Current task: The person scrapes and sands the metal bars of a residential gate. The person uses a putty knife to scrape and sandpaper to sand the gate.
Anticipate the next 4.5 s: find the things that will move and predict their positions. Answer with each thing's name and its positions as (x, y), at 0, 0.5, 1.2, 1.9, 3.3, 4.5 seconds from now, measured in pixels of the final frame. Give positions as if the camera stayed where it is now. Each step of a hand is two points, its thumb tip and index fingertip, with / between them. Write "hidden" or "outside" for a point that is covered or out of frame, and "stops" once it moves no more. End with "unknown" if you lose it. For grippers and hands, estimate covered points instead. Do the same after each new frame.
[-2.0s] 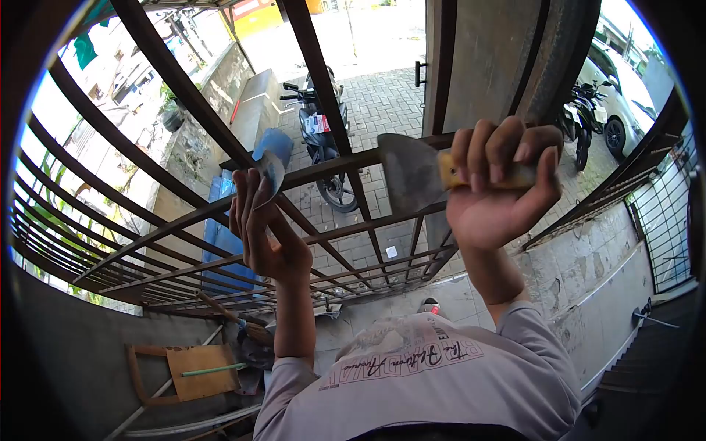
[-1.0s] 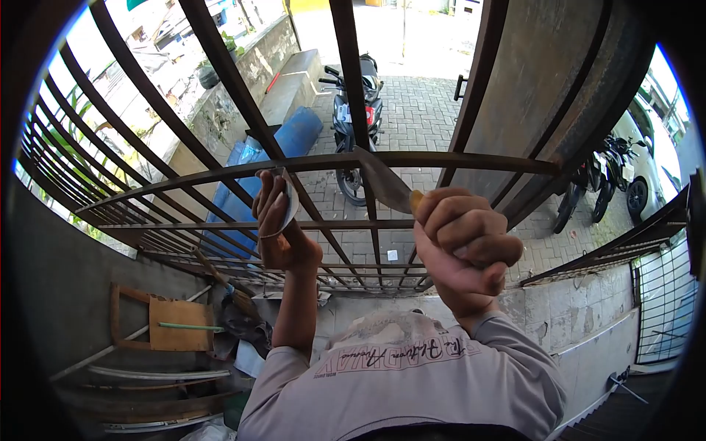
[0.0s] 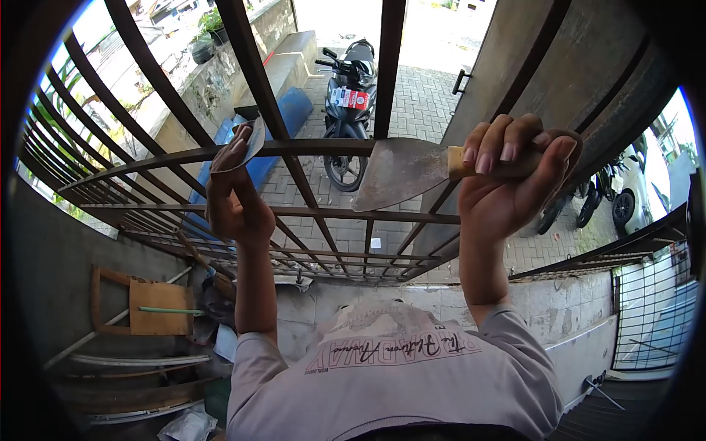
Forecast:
putty knife with wooden handle: (447, 164) (438, 172) (415, 169) (366, 149) (356, 131) (341, 128)
piece of brown sandpaper: (245, 147) (250, 144) (243, 137) (278, 134) (267, 145) (259, 147)
left hand: (239, 164)/(238, 145) (240, 161)/(242, 145) (235, 161)/(238, 144) (259, 158)/(263, 141) (257, 157)/(259, 142) (256, 162)/(254, 148)
right hand: (572, 155)/(543, 141) (574, 161)/(547, 159) (531, 142)/(527, 154) (469, 100)/(478, 105) (446, 62)/(451, 73) (426, 68)/(433, 76)

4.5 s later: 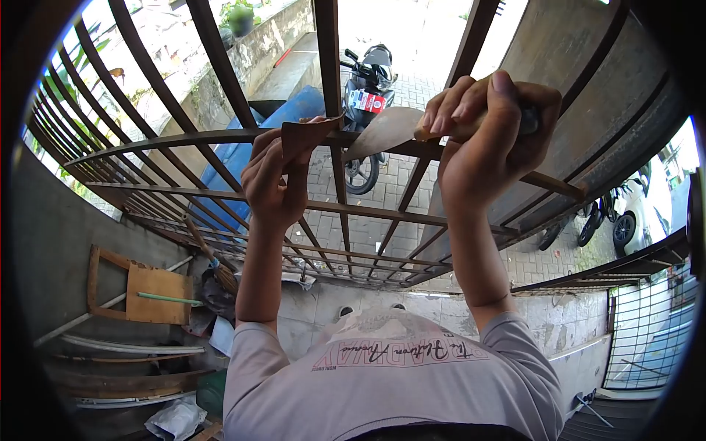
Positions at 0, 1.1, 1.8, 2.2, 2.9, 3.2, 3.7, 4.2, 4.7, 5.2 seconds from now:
putty knife with wooden handle: (415, 126) (430, 144) (406, 125) (427, 136) (438, 145) (435, 141) (439, 137) (425, 129) (428, 137) (426, 140)
piece of brown sandpaper: (308, 135) (307, 130) (306, 127) (304, 126) (306, 129) (306, 130) (307, 133) (306, 132) (333, 132) (365, 139)
left hand: (301, 149)/(304, 135) (300, 147)/(303, 133) (301, 145)/(300, 134) (298, 145)/(300, 131) (302, 147)/(300, 134) (304, 150)/(297, 140) (302, 150)/(295, 138) (305, 151)/(294, 138) (317, 151)/(327, 131) (345, 160)/(352, 145)
right hand: (500, 86)/(502, 93) (511, 117)/(514, 125) (483, 100)/(485, 108) (514, 113)/(521, 122) (526, 124)/(528, 129) (532, 124)/(528, 128) (534, 96)/(536, 104) (509, 84)/(513, 92) (525, 111)/(524, 112) (520, 133)/(523, 133)

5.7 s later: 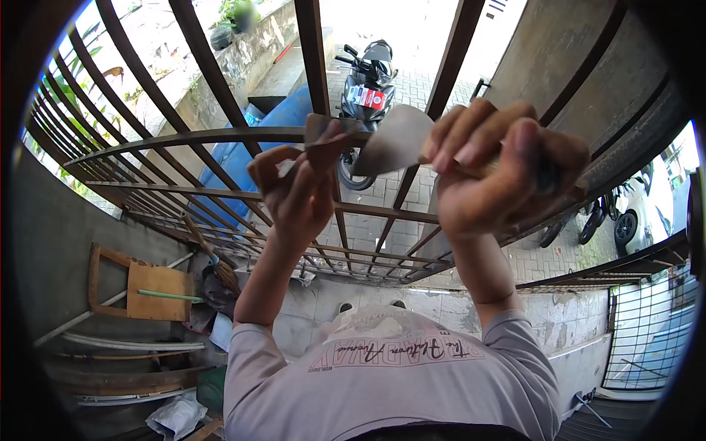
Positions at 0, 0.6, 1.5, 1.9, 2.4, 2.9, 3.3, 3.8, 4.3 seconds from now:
putty knife with wooden handle: (421, 140) (428, 141) (462, 201) (459, 201) (463, 199) (473, 200) (445, 187) (442, 198) (396, 185)
piece of brown sandpaper: (330, 138) (307, 113) (304, 109) (299, 111) stops
left hand: (321, 161)/(328, 147) (303, 150)/(300, 129) (296, 141)/(283, 111) (291, 141)/(281, 113) (291, 138)/(281, 112) (290, 135)/(279, 110) (290, 139)/(280, 117) (289, 135)/(281, 114) (291, 137)/(282, 110)
right hand: (523, 134)/(523, 132) (536, 115)/(539, 114) (547, 306)/(518, 267) (539, 300)/(507, 274) (548, 285)/(515, 266) (564, 279)/(516, 252) (545, 271)/(504, 249) (514, 285)/(490, 263) (476, 271)/(449, 242)

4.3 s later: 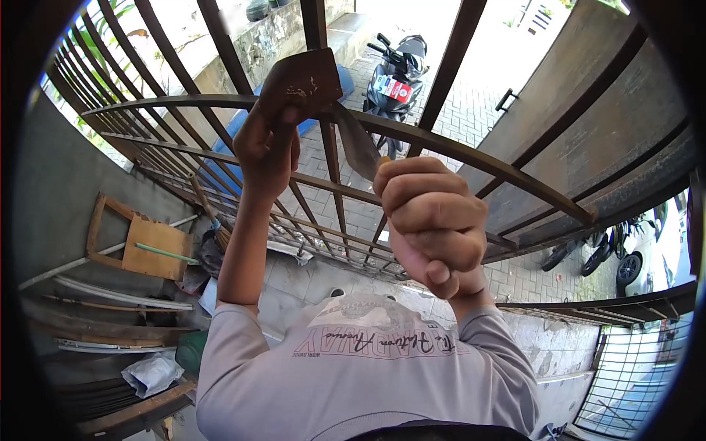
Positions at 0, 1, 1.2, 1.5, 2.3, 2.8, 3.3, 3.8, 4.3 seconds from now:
putty knife with wooden handle: (377, 166) (375, 180) (389, 188) (397, 189) (458, 175) (451, 142) (457, 163) (459, 164) (451, 157)
right hand: (447, 274)/(429, 238) (403, 284)/(402, 260) (418, 289)/(415, 260) (445, 286)/(430, 260) (590, 249)/(551, 207) (488, 179)/(533, 145) (495, 205)/(471, 162) (495, 193)/(472, 163) (490, 180)/(464, 151)

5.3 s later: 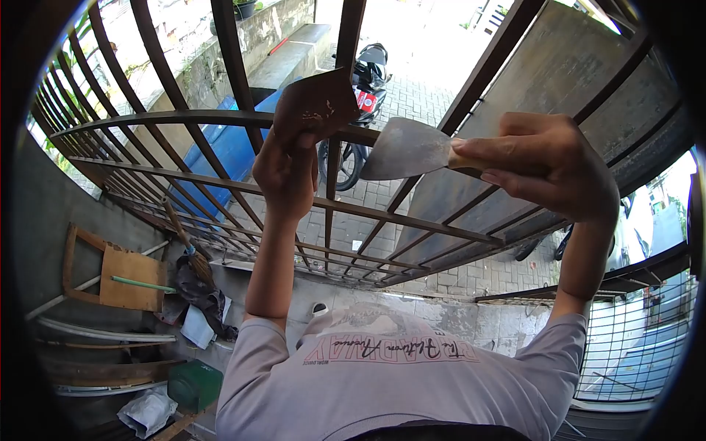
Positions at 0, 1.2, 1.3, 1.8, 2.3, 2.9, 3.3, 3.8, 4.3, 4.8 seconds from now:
putty knife with wooden handle: (448, 152) (430, 141) (404, 131) (425, 175) (440, 268) (520, 270) (551, 244) (579, 230) (549, 191) (573, 197)
piece of brown sandpaper: (317, 106) (251, 129) (252, 126) (227, 143) (304, 136) (408, 144) (371, 110) (382, 128) (406, 131) (404, 132)
left hand: (308, 135)/(305, 113) (240, 159)/(242, 128) (241, 159)/(243, 129) (221, 173)/(218, 148) (297, 166)/(310, 139) (404, 169)/(422, 146) (372, 150)/(382, 124) (379, 157)/(383, 135) (403, 158)/(404, 138) (412, 156)/(406, 147)
right hand: (491, 175)/(466, 149) (472, 170)/(440, 140) (452, 164)/(420, 133) (462, 209)/(443, 176) (455, 282)/(459, 275) (539, 291)/(538, 270) (570, 270)/(584, 239) (580, 236)/(603, 216) (536, 191)/(559, 176) (590, 167)/(596, 150)

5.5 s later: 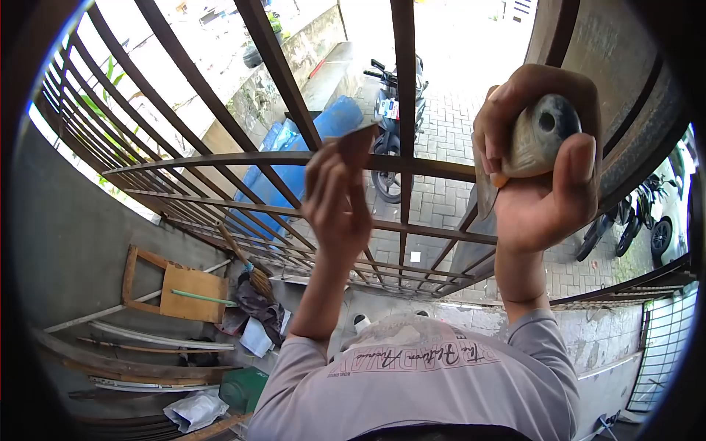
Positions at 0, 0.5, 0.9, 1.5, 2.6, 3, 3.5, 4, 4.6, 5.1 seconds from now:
putty knife with wooden handle: (516, 154) (507, 151) (497, 164) (500, 163) (485, 170) (473, 177) (470, 178) (481, 179) (485, 185) (488, 198)
piece of brown sandpaper: (356, 146) (387, 151) (344, 144) (342, 147) (334, 148) (425, 174) (374, 150) (335, 142) (347, 142) (332, 154)
left hand: (353, 170)/(354, 161) (389, 179)/(388, 176) (349, 169)/(347, 161) (349, 173)/(351, 161) (342, 179)/(346, 152) (409, 199)/(421, 173) (375, 190)/(378, 158) (345, 180)/(343, 150) (354, 186)/(349, 154) (362, 189)/(362, 158)
right hand: (598, 152)/(506, 80) (575, 140)/(503, 68) (641, 190)/(568, 131) (634, 205)/(583, 145) (627, 217)/(565, 155) (623, 206)/(558, 152) (626, 201)/(541, 188) (627, 193)/(555, 193) (623, 215)/(551, 212) (622, 276)/(528, 262)

